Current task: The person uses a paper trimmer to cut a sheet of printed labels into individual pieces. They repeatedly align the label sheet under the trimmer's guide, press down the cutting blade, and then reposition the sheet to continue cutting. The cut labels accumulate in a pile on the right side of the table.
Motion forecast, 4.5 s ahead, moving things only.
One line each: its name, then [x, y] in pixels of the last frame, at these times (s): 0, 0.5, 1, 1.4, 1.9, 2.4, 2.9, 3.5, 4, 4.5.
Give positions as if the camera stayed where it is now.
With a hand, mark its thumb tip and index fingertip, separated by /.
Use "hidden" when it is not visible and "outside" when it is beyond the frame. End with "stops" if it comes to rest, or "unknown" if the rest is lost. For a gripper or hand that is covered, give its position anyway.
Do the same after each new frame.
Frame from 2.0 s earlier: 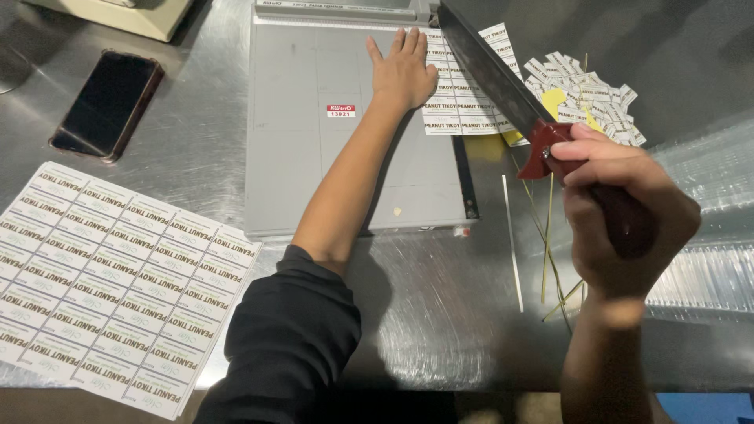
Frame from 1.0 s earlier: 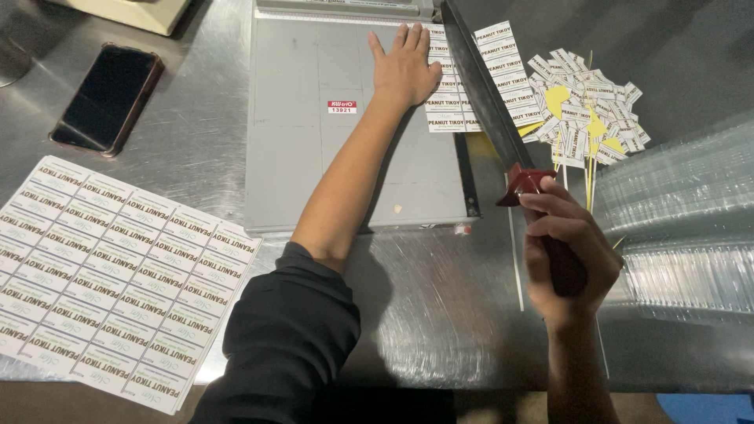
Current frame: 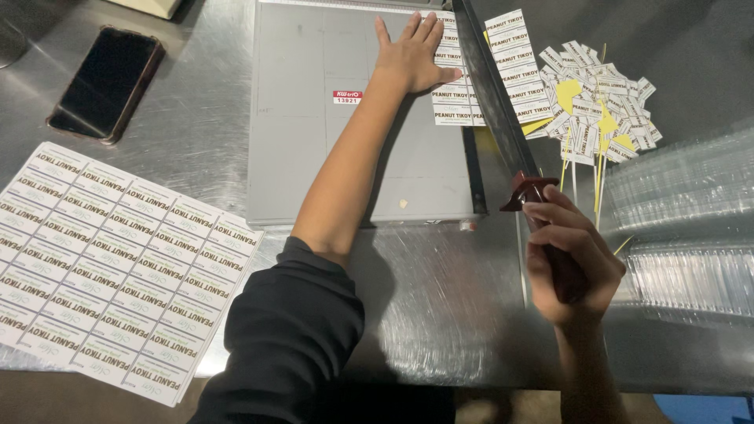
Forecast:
paper trimmer blade arm with red handle: [522, 172] [512, 178] [512, 181] [508, 184] [509, 183] [602, 70] [629, 47] [632, 63] [621, 66] [606, 72]
printed label sheet: [459, 73] [458, 72] [460, 71] [458, 71] [460, 71] [450, 67] [457, 71] [399, 106] [411, 97] [423, 91]
narrow printed label strip: [517, 65] [517, 65] [517, 65] [517, 65] [517, 65] [517, 65] [546, 129] hidden hidden hidden
left hand: [460, 76]/[437, 20] [460, 77]/[437, 20] [459, 115]/[440, 27] [457, 112]/[440, 26] [460, 111]/[441, 26] [486, 137]/[466, 59] [489, 95]/[495, 78] [417, 170]/[414, 107] [428, 119]/[415, 79] [453, 110]/[436, 62]
right hand: [538, 241]/[536, 235] [519, 245]/[523, 246] [512, 246]/[516, 252] [511, 251]/[512, 254] [515, 253]/[517, 252] [670, 114]/[672, 96] [697, 79]/[700, 51] [694, 92]/[708, 62] [678, 87]/[690, 75] [649, 116]/[669, 83]

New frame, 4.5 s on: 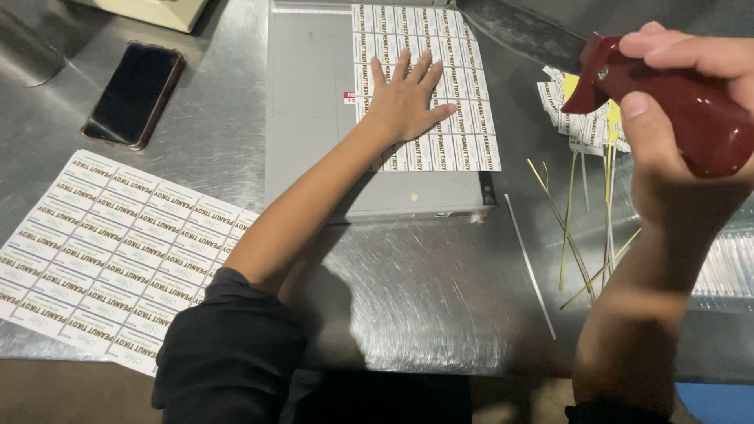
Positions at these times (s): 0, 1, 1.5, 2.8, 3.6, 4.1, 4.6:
paper trimmer blade arm with red handle: [595, 65] [584, 67] [587, 67] [574, 91] [577, 87] [573, 89] [568, 99]
left hand: [454, 107]/[436, 60] [451, 110]/[443, 29] [445, 115]/[443, 36] stops
right hand: [642, 108]/[659, 74] [626, 104]/[642, 85] [626, 102]/[648, 89] [595, 143]/[633, 122] [617, 112]/[631, 110] [607, 124]/[630, 119] [601, 139]/[623, 126]

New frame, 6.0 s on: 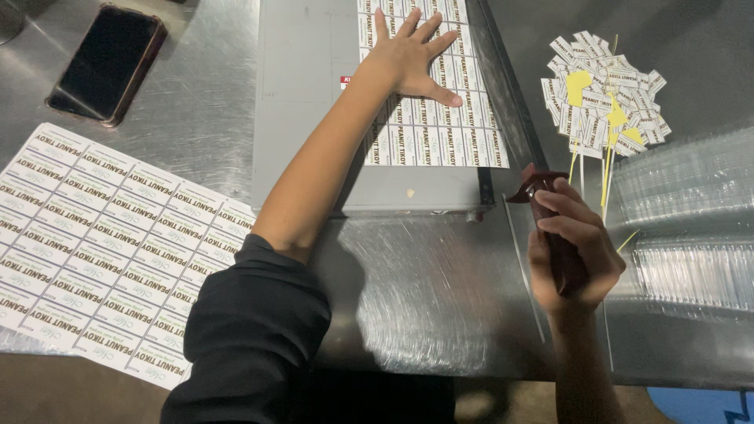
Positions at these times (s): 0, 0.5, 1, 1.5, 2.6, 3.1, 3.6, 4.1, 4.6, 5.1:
paper trimmer blade arm with red handle: [530, 165] [519, 173] [513, 178] [567, 132] [614, 99] [614, 99] [614, 99] [614, 99] [690, 6] [676, 23]
yellow-backed cut label piece: hidden hidden hidden [532, 97] [532, 97] [540, 77] [516, 77] [531, 78] stops
left hand: [455, 115]/[452, 32] [455, 114]/[453, 33] [454, 115]/[453, 33] [449, 123]/[450, 36] [439, 123]/[444, 39] [442, 124]/[445, 40] [441, 124]/[445, 40] [450, 123]/[452, 42] [453, 124]/[437, 34] [460, 94]/[442, 36]
right hand: [537, 227]/[547, 220] [519, 238]/[530, 233] [503, 250]/[520, 240] [594, 196]/[634, 166] [564, 152]/[559, 126] [530, 148]/[546, 94] [499, 88]/[520, 78] [543, 108]/[569, 58] outside outside

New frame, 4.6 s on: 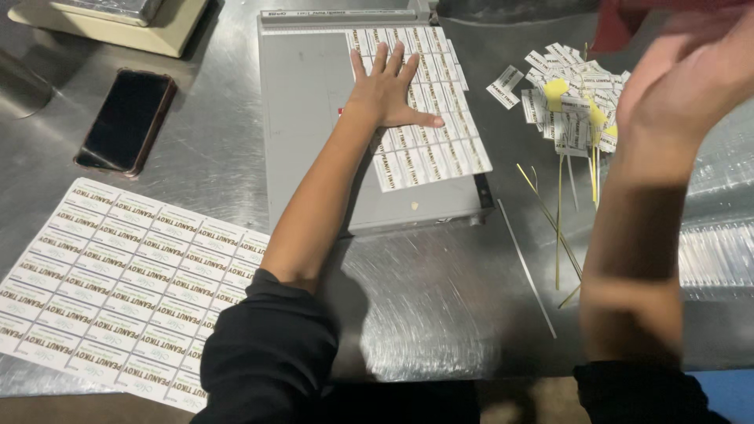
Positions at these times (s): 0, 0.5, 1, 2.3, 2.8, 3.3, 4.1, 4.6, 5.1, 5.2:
paper trimmer blade arm with red handle: [619, 18] [607, 34] [593, 47] [565, 87] [560, 100] [539, 135] [523, 162] [513, 170] [508, 177] [506, 178]
printed label sheet: [418, 107] [419, 100] [421, 103] hidden [427, 96] stops
left hand: [437, 136]/[414, 55] [441, 108]/[419, 56] [438, 114]/[421, 57] unknown
right hand: outside outside/[702, 11] [720, 57]/[680, 38] [638, 113]/[642, 113] [625, 134]/[630, 135] [578, 194]/[587, 188] [548, 239]/[550, 232] [524, 251]/[531, 245] [509, 260]/[516, 259] [506, 262]/[513, 263]

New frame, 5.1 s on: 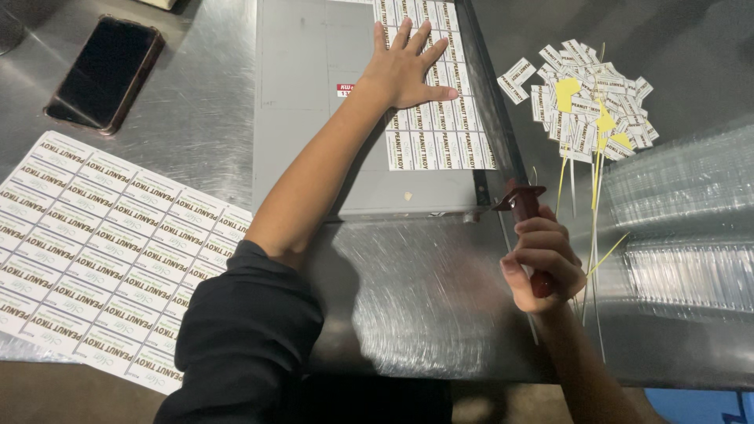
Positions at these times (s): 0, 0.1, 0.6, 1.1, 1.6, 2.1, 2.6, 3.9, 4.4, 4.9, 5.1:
paper trimmer blade arm with red handle: [514, 174] [511, 175] [506, 178] [557, 138] [567, 119] [567, 119] [567, 119] [609, 48] [591, 84] [576, 102] [568, 112]
printed label sheet: [434, 82] [431, 82] [430, 84] [423, 82] [397, 79] [398, 82] [400, 88] [439, 94] [442, 86] stops
yellow-backed cut label piece: hidden hidden hidden [506, 104] [506, 104] [521, 109] hidden hidden hidden hidden hidden
left hand: [456, 98]/[442, 39] [456, 98]/[442, 39] [456, 99]/[442, 39] [449, 104]/[439, 38] [422, 100]/[410, 29] [425, 101]/[414, 35] [387, 110]/[392, 38] [433, 121]/[429, 49] [437, 115]/[430, 41] stops
right hand: [507, 257]/[513, 258] [503, 260]/[510, 261] [487, 269]/[503, 269] [581, 213]/[607, 195] [474, 180]/[482, 121] [525, 145]/[527, 114] [451, 79]/[455, 44] [749, 130]/[739, 81] [719, 117]/[678, 134] [675, 168]/[653, 172] [655, 186]/[631, 190]

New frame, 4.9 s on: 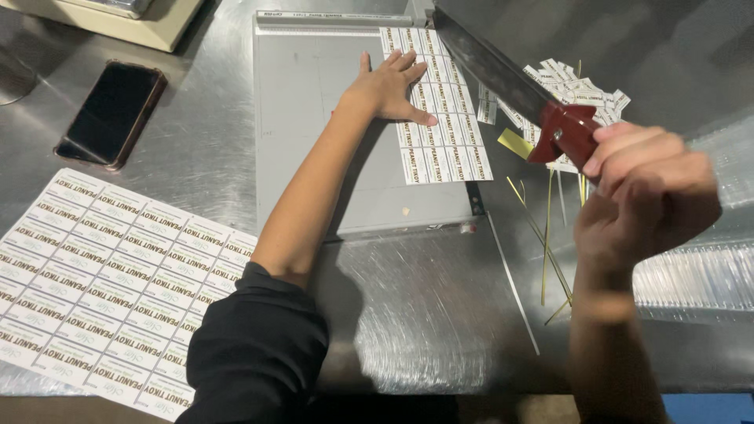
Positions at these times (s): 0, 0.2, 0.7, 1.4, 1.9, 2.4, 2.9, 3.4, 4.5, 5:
paper trimmer blade arm with red handle: [551, 121] [547, 130] [524, 157] [512, 176] [500, 186] [484, 196] [575, 115] [566, 128] hidden hidden
printed label sheet: [434, 105] [434, 105] [432, 107] [432, 106] [428, 107] [424, 109] [429, 114] [430, 113] [418, 131] [413, 123]
left hand: [431, 133]/[421, 63] [431, 133]/[421, 64] [431, 133]/[421, 66] [432, 133]/[421, 65] [432, 134]/[421, 65] [432, 137]/[420, 66] [432, 136]/[422, 72] [432, 132]/[415, 63] [417, 149]/[403, 83] [416, 146]/[401, 85]
right hand: [649, 179]/[631, 183] [633, 196]/[613, 201] [581, 237]/[568, 242] [534, 257]/[537, 269] [502, 267]/[520, 286] [501, 295]/[504, 297] [620, 180]/[650, 118] [502, 137]/[513, 112] unknown

